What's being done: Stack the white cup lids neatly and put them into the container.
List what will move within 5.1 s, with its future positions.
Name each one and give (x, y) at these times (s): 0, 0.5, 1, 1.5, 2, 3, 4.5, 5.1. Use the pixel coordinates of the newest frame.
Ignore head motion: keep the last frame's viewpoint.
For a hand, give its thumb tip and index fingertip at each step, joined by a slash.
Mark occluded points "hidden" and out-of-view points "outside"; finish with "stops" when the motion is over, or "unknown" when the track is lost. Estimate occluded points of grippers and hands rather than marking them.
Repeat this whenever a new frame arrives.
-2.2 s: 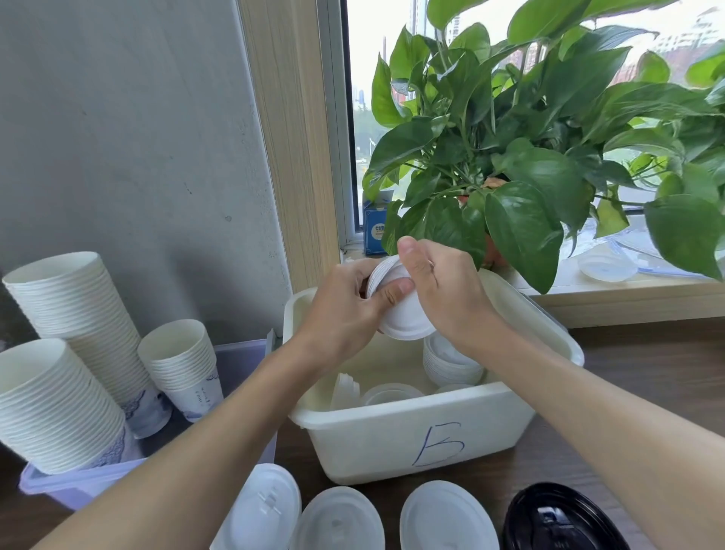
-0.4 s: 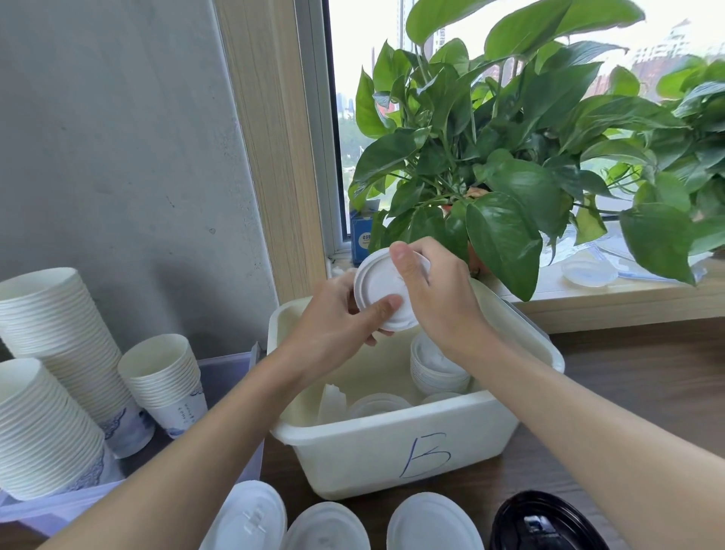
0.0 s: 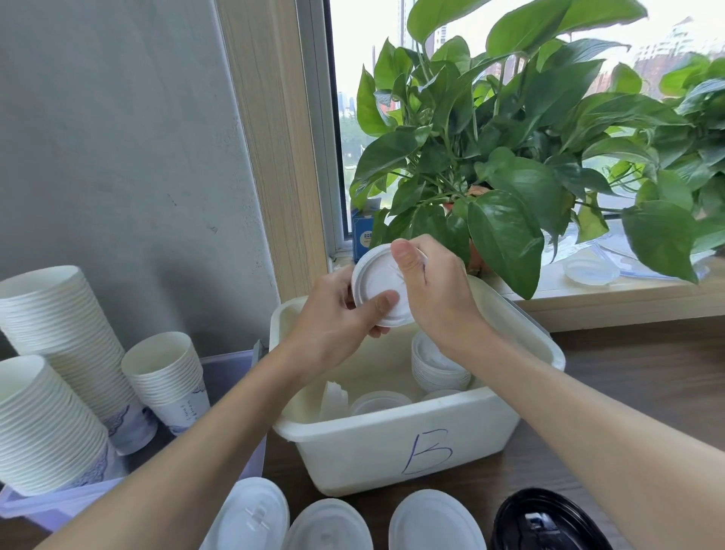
stack of white cup lids: (386, 285) (388, 285) (382, 293) (382, 287) (377, 287) (274, 282) (370, 289) (377, 301)
few white cup lids: (334, 401) (334, 401) (334, 401) (334, 401) (334, 401) (341, 334) (378, 293) hidden
left hand: (393, 291)/(388, 277) (388, 275)/(384, 275) (385, 277)/(378, 283) (381, 266)/(379, 271) (377, 271)/(368, 272) (265, 271)/(257, 268) (390, 290)/(369, 258) (396, 310)/(380, 278)
right hand: (399, 239)/(397, 263) (377, 255)/(391, 257) (372, 255)/(397, 280) (375, 254)/(389, 274) (376, 251)/(396, 278) (354, 331)/(366, 324) (384, 239)/(380, 258) (369, 247)/(373, 261)

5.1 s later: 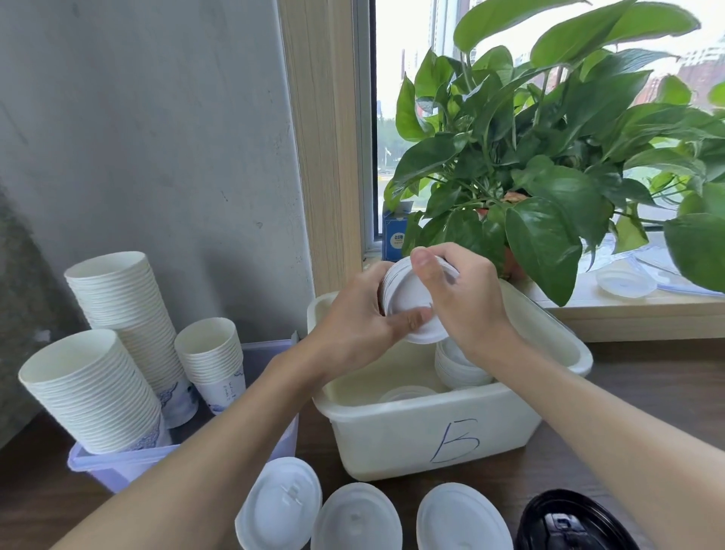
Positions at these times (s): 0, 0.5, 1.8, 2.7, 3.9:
stack of white cup lids: (415, 298) (413, 286) (420, 298) (356, 295) (341, 267)
short stack of white cup lids: (408, 395) (408, 395) (408, 395) (408, 395) (399, 321)
left hand: (434, 308)/(417, 277) (416, 293)/(391, 247) (431, 300)/(424, 289) (355, 296)/(339, 275) (336, 267)/(322, 238)
right hand: (412, 246)/(412, 260) (404, 258)/(409, 250) (428, 240)/(435, 283) (378, 341)/(392, 359) (402, 297)/(403, 307)

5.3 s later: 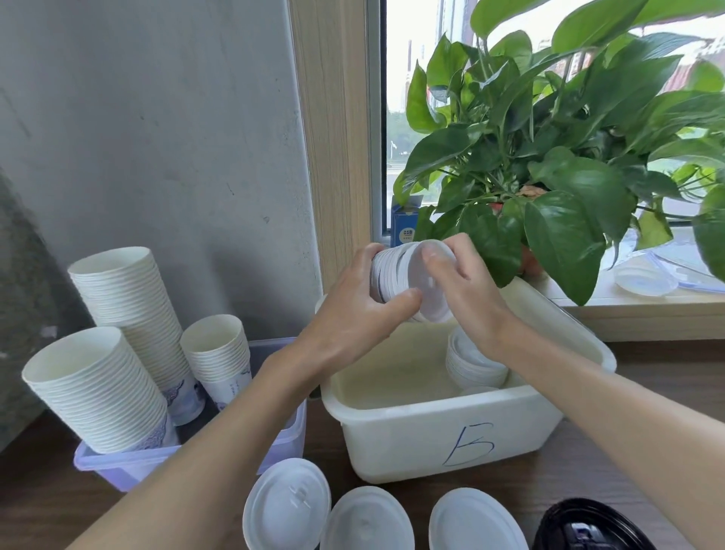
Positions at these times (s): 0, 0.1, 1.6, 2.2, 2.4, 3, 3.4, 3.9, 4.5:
stack of white cup lids: (397, 280) (409, 284) (416, 292) (413, 296) (414, 293) (415, 295) (415, 296) (417, 292) (421, 296)
left hand: (420, 293)/(401, 251) (413, 296)/(401, 244) (426, 310)/(404, 258) (410, 294)/(402, 269) (415, 291)/(406, 256) (419, 299)/(403, 268) (419, 303)/(406, 270) (428, 304)/(410, 271) (427, 306)/(416, 267)
right hand: (424, 250)/(434, 264) (426, 238)/(434, 261) (409, 252)/(413, 242) (407, 256)/(418, 261) (408, 256)/(415, 253) (402, 268)/(408, 249) (393, 273)/(414, 261) (406, 255)/(416, 250) (408, 252)/(412, 256)

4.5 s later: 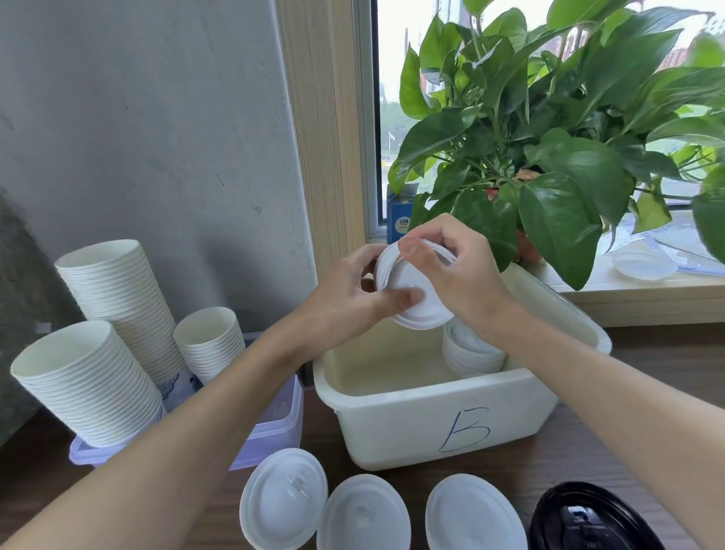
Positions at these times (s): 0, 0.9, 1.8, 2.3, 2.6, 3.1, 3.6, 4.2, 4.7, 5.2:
stack of white cup lids: (415, 284) (413, 286) (411, 288) (412, 268) (408, 282) (409, 283) (409, 277) (411, 287) stops
left hand: (420, 293)/(410, 255) (409, 300)/(412, 266) (406, 304)/(411, 263) (410, 289)/(392, 246) (412, 292)/(409, 248) (411, 301)/(400, 256) (420, 297)/(401, 255) (415, 304)/(411, 274) (414, 279)/(406, 249) (416, 299)/(408, 264)
right hand: (400, 238)/(405, 243) (398, 239)/(405, 251) (391, 249)/(389, 243) (412, 230)/(409, 223) (397, 252)/(395, 228) (397, 251)/(396, 238) (401, 240)/(398, 229) (395, 246)/(399, 247) (396, 251)/(392, 231) (394, 249)/(392, 247)

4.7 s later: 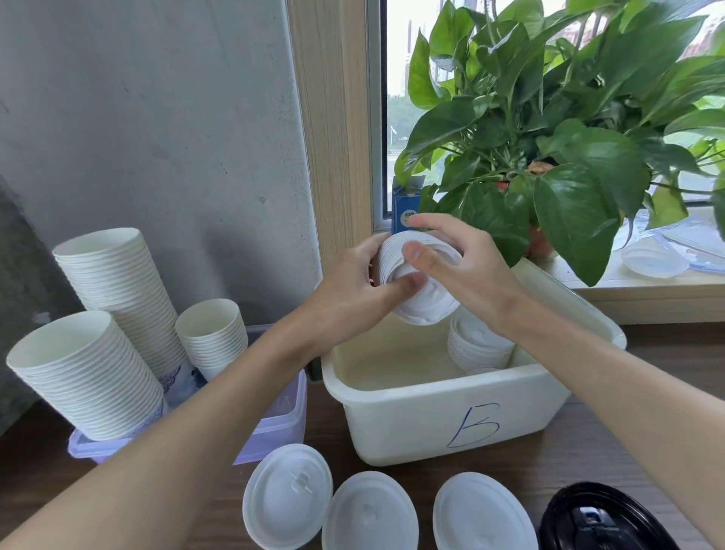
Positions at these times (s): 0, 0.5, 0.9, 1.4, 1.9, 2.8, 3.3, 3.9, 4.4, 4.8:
stack of white cup lids: (419, 278) (419, 282) (421, 280) (421, 277) (424, 281) (429, 337) (416, 341) stops
white cup lid: hidden hidden hidden hidden hidden (475, 371) (477, 370) (477, 362) (420, 284) (394, 259)
left hand: (425, 272)/(415, 241) (426, 293)/(418, 257) (434, 292)/(424, 249) (432, 292)/(415, 257) (431, 294)/(426, 271) (424, 321)/(407, 322) (438, 325)/(435, 268) (434, 293)/(425, 272) (414, 272)/(402, 268) (380, 239)/(368, 233)
right hand: (408, 243)/(402, 223) (406, 240)/(402, 239) (408, 246)/(406, 233) (410, 237)/(416, 230) (409, 230)/(404, 238) (474, 366)/(466, 349) (494, 374)/(444, 360) (467, 341)/(466, 345) (443, 281)/(457, 286) (432, 340)/(441, 354)

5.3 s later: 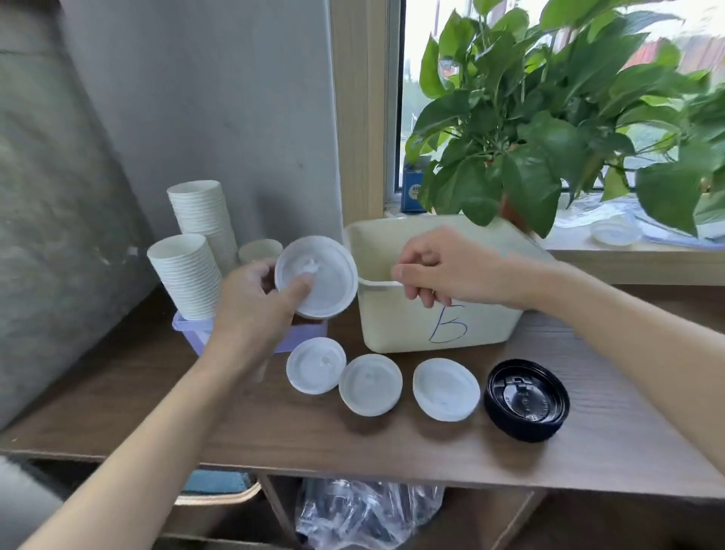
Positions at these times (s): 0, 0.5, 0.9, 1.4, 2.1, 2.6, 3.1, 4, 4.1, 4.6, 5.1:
white cup lid: (316, 277) (332, 372) (337, 371) (354, 390) (351, 413) (354, 398) (352, 399) (347, 399) (348, 403) (345, 390) (348, 402)
small stack of white cup lids: (370, 384) (370, 384) (370, 384) (388, 368) (355, 403) (358, 391) (357, 391) (353, 392) (354, 395) (350, 385) (354, 395)
left hand: (315, 273)/(313, 268) (326, 371)/(320, 367) (332, 366)/(327, 362) (353, 374)/(340, 370) (344, 387)/(350, 384) (345, 379)/(354, 376) (346, 382)/(351, 383) (343, 378)/(346, 392) (345, 382)/(345, 394) (344, 383)/(341, 378) (344, 387)/(352, 384)
right hand: (394, 271)/(401, 286) (372, 369)/(370, 343) (367, 356)/(372, 355) (383, 342)/(377, 342) (352, 381)/(359, 378) (346, 360)/(354, 367) (343, 365)/(355, 370) (348, 366)/(350, 354) (345, 366)/(348, 367) (360, 359)/(354, 355) (343, 370)/(350, 367)

